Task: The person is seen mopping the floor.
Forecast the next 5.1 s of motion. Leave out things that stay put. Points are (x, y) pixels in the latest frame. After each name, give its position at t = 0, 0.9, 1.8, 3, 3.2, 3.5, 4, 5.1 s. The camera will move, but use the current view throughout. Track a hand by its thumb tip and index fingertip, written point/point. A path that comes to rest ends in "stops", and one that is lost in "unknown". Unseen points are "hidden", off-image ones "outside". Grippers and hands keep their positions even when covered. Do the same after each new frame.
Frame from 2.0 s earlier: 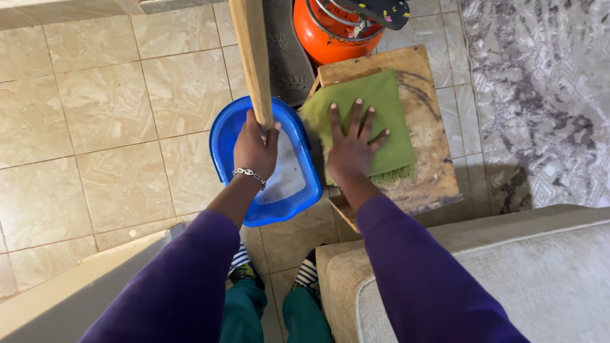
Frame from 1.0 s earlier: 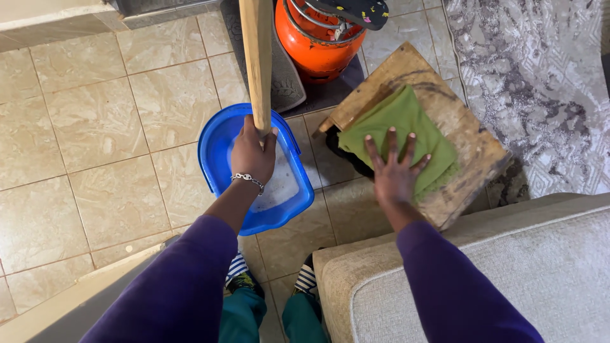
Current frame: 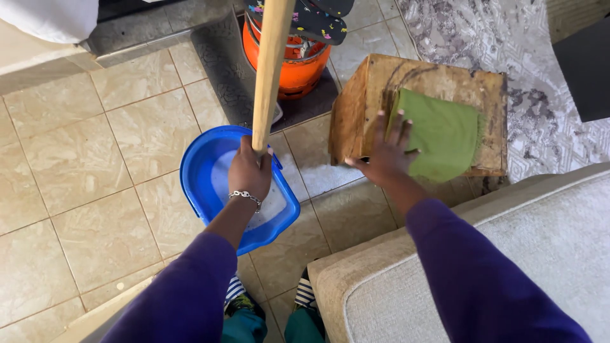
wooden-handled string mop: (267, 91) (284, 85) (302, 87) (216, 205) (222, 226) (158, 300) (217, 224) (181, 212)
worn wooden stool: (419, 119) (454, 108) hidden hidden hidden hidden hidden hidden
folded green cloth: (434, 135) (484, 126) hidden hidden hidden hidden hidden hidden
left hand: (271, 151)/(256, 143) (277, 155)/(262, 146) (292, 157)/(274, 147) (240, 237)/(231, 205) (243, 236)/(234, 221) (192, 251)/(184, 206) (234, 230)/(226, 209) (222, 214)/(211, 186)
right hand: (348, 163)/(384, 111) (413, 160)/(416, 122) (313, 166)/(330, 82) (92, 309)/(172, 315) (118, 324)/(187, 319) unknown

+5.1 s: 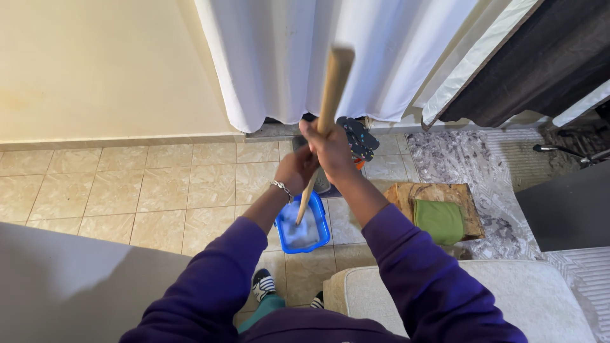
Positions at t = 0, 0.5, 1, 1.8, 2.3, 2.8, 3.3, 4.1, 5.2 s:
wooden-handled string mop: (321, 138) (325, 158) (327, 132) (312, 136) (305, 142) (315, 157) (321, 149) (320, 130) (318, 93)
left hand: (319, 160)/(316, 153) (323, 174)/(320, 165) (329, 115)/(329, 104) (319, 131)/(315, 113) (309, 139)/(305, 128) (318, 167)/(315, 161) (326, 158)/(319, 152) (319, 147)/(310, 124) (304, 93)/(296, 78)
right hand: (299, 126)/(313, 141) (305, 143)/(317, 156) (333, 61)/(334, 70) (296, 75)/(311, 99) (288, 99)/(294, 112) (294, 142)/(312, 154) (304, 110)/(321, 133) (314, 81)/(320, 105) (319, 70)/(310, 63)

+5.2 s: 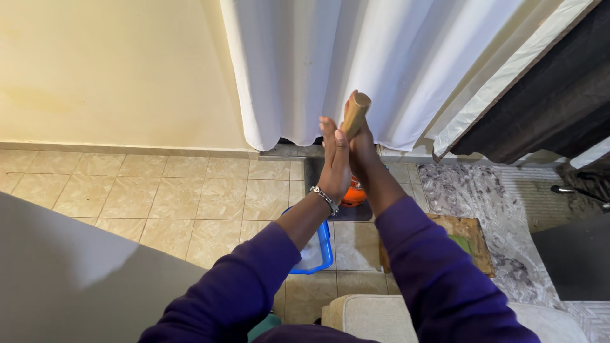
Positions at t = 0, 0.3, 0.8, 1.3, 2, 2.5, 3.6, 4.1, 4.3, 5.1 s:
wooden-handled string mop: (349, 131) (331, 157) (327, 159) (335, 136) (321, 166) (352, 108) (329, 158) (325, 149) (327, 161) (315, 159)
left hand: (339, 132)/(330, 118) (323, 119)/(317, 106) (315, 114)/(320, 104) (347, 124)/(329, 107) (309, 94)/(330, 95) (349, 103)/(333, 85) (334, 45)/(351, 42) (312, 31)/(346, 40) (340, 52)/(349, 47) (299, 32)/(346, 63)
right hand: (352, 111)/(342, 104) (355, 121)/(327, 114) (354, 118)/(324, 109) (360, 89)/(329, 83) (356, 117)/(329, 100) (371, 57)/(348, 41) (387, 37)/(339, 40) (371, 48)/(328, 37) (384, 11)/(347, 20) (360, 75)/(322, 56)

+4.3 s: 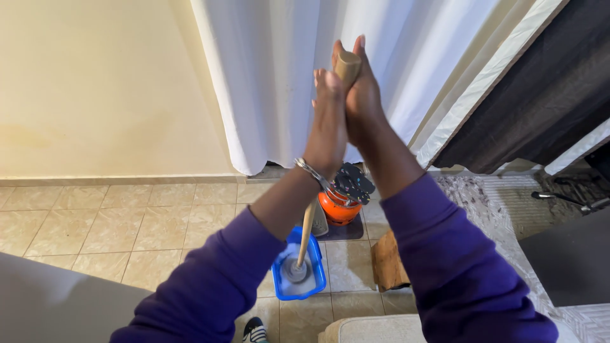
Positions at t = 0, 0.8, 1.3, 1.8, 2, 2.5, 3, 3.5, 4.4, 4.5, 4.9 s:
wooden-handled string mop: (319, 181) (309, 181) (319, 195) (309, 183) (320, 189) (324, 195) (312, 186) (323, 216) (314, 200) (317, 196) (324, 200)
left hand: (327, 80)/(335, 73) (287, 63)/(332, 88) (332, 79)/(333, 71) (288, 65)/(342, 94) (313, 81)/(348, 80) (318, 83)/(314, 69) (280, 67)/(304, 85) (342, 110)/(328, 97) (292, 71)/(314, 85) (308, 76)/(336, 90) (328, 102)/(327, 82)
right hand: (364, 41)/(331, 49) (348, 102)/(310, 84) (370, 52)/(335, 53) (351, 113)/(327, 88) (370, 80)/(336, 68) (378, 82)/(336, 69) (359, 139)/(330, 102) (386, 71)/(352, 58) (358, 147)/(338, 111) (360, 124)/(342, 98) (341, 84)/(330, 90)

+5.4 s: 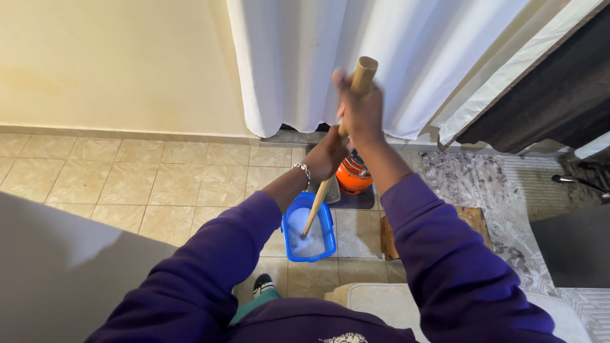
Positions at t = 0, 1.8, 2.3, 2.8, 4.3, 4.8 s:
wooden-handled string mop: (335, 152) (312, 101) (321, 99) (321, 94) (326, 68) (324, 63)
left hand: (345, 147)/(348, 122) (327, 100)/(315, 103) (336, 99)/(324, 108) (336, 96)/(324, 107) (308, 20)/(336, 39) (332, 58)/(334, 47)

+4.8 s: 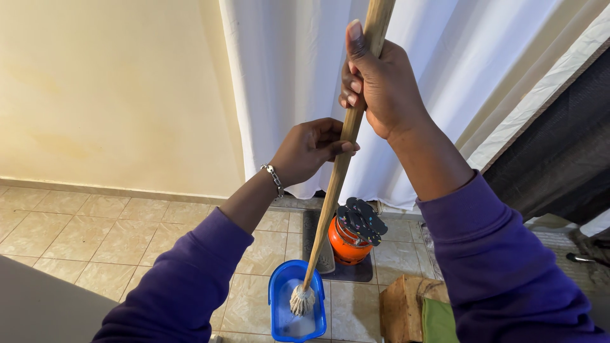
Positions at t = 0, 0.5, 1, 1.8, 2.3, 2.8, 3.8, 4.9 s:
wooden-handled string mop: (344, 152) (347, 147) (354, 128) (352, 160) (316, 162) (190, 151) (48, 170) (64, 199)
left hand: (351, 146)/(352, 136) (349, 141)/(353, 132) (350, 147)/(355, 138) (364, 115)/(367, 108) (327, 114)/(326, 123) (213, 143)/(201, 140) (79, 165)/(74, 178) (83, 209)/(68, 216)
right hand: (360, 26)/(363, 71) (355, 47)/(354, 57) (356, 58)/(355, 67) outside/(384, 16) unknown

